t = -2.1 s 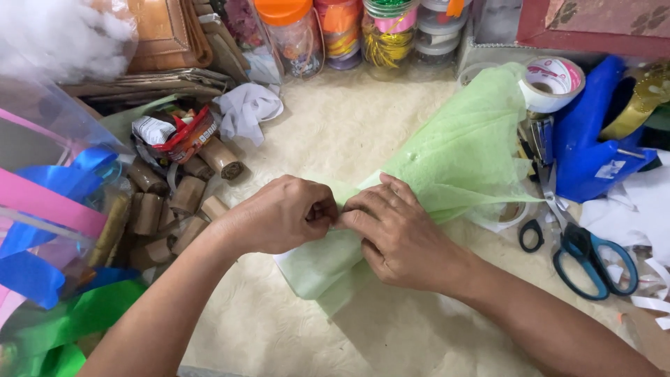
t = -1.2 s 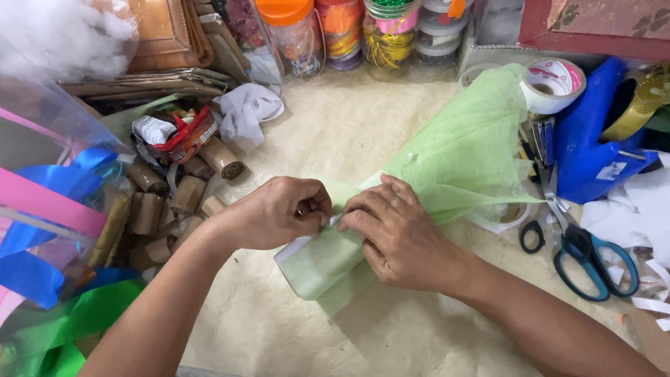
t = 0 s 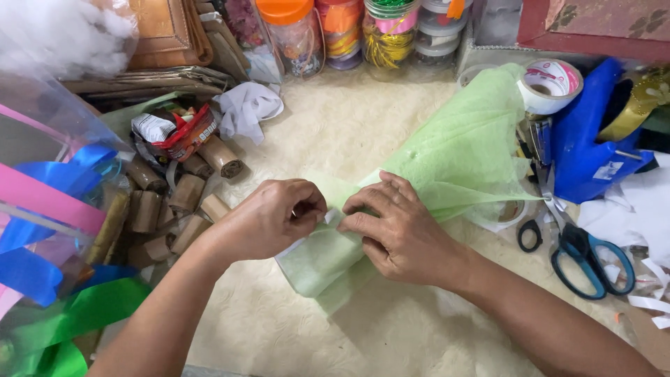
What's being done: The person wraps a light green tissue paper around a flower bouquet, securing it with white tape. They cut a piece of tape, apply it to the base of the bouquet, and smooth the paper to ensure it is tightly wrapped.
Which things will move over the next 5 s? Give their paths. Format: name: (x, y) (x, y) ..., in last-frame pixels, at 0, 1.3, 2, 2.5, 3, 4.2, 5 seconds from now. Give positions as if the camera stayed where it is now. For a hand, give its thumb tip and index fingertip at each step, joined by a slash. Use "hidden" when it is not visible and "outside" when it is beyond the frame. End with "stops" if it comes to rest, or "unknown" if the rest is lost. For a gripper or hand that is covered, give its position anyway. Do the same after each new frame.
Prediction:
left hand: (317, 216)/(317, 215) (340, 251)/(349, 238) (281, 275)/(285, 216) (292, 283)/(289, 233) (291, 280)/(285, 243) (285, 296)/(289, 267) (383, 253)/(365, 181)
right hand: (365, 233)/(339, 229) (390, 245)/(396, 243) (518, 200)/(519, 165) (337, 187)/(360, 196) (330, 217)/(343, 223) (349, 296)/(334, 275) (392, 304)/(374, 285)

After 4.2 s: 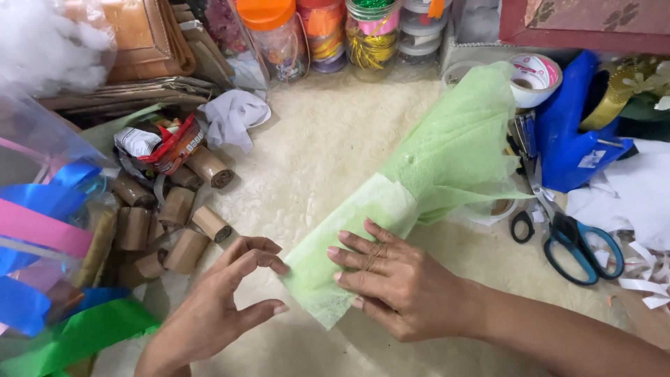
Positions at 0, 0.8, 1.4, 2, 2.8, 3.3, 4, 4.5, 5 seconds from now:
bouquet base wrapped in light green tissue: (396, 193) (396, 193) (341, 108) (398, 106) (384, 108) (382, 108) (355, 91) (361, 93) (371, 101)
left hand: (285, 305)/(287, 275) (381, 255)/(359, 183) (306, 183)/(285, 115) (384, 169)/(353, 125) (375, 169)/(341, 128) (375, 169)/(342, 129) (339, 149)/(337, 124) (310, 141)/(332, 112) (325, 153)/(330, 130)
right hand: (350, 300)/(334, 280) (394, 305)/(374, 287) (455, 187)/(472, 135) (441, 139)/(450, 99) (427, 149)/(430, 110) (438, 143)/(426, 104) (420, 181)/(407, 125) (428, 157)/(411, 122) (424, 154)/(419, 118)

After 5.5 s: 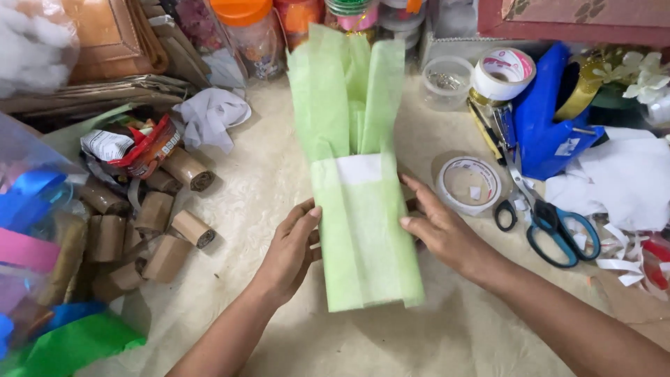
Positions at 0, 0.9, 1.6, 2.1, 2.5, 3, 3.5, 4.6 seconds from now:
bouquet base wrapped in light green tissue: (356, 173) (370, 188) (372, 187) (370, 187) stops
thin white tape roll: (468, 185) (468, 185) (468, 185) (468, 185) (468, 185) (468, 183) (465, 183) (444, 164)
left hand: (317, 206)/(324, 199) (342, 215)/(320, 195) (407, 245)/(410, 218) (403, 232)/(405, 205) (402, 229)/(398, 207) (395, 227)/(400, 209) (395, 226)/(401, 206) (448, 180)/(439, 162)
right hand: (403, 220)/(397, 174) (428, 214)/(416, 184) (419, 241)/(415, 193) (420, 229)/(412, 211) (443, 202)/(434, 191) (500, 168)/(490, 162) (476, 214)/(469, 198) (476, 202)/(477, 195)

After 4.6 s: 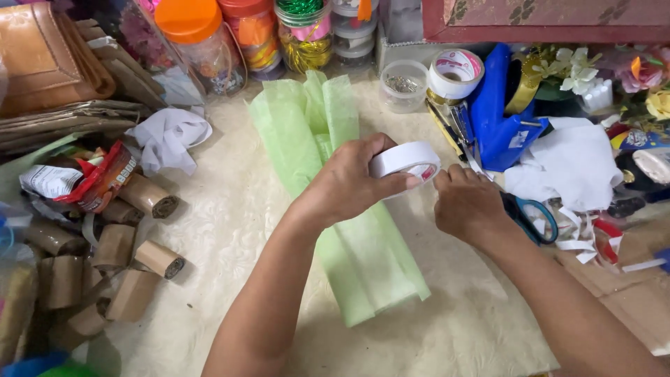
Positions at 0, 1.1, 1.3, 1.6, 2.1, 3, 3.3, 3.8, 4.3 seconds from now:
thin white tape roll: (405, 168) (422, 158) (421, 166) (421, 178) (413, 178) (409, 174) (404, 168) (409, 184) (404, 190)
small black-handled scissors: (471, 197) (471, 197) (471, 197) (471, 197) (471, 197) (480, 185) (487, 182) (510, 173) (494, 197)
left hand: (409, 183)/(400, 167) (428, 189)/(420, 156) (427, 171)/(413, 141) (428, 176)/(430, 138) (419, 174)/(423, 148) (406, 172)/(423, 143) (399, 166)/(410, 125) (404, 183)/(424, 147) (403, 186)/(418, 150)
right hand: (442, 198)/(443, 192) (449, 143)/(445, 139) (444, 143)/(440, 140) (441, 140)/(435, 146) (476, 148)/(468, 123) (477, 205)/(496, 195) (494, 209)/(510, 195) (524, 216)/(525, 184) (525, 240)/(502, 202)

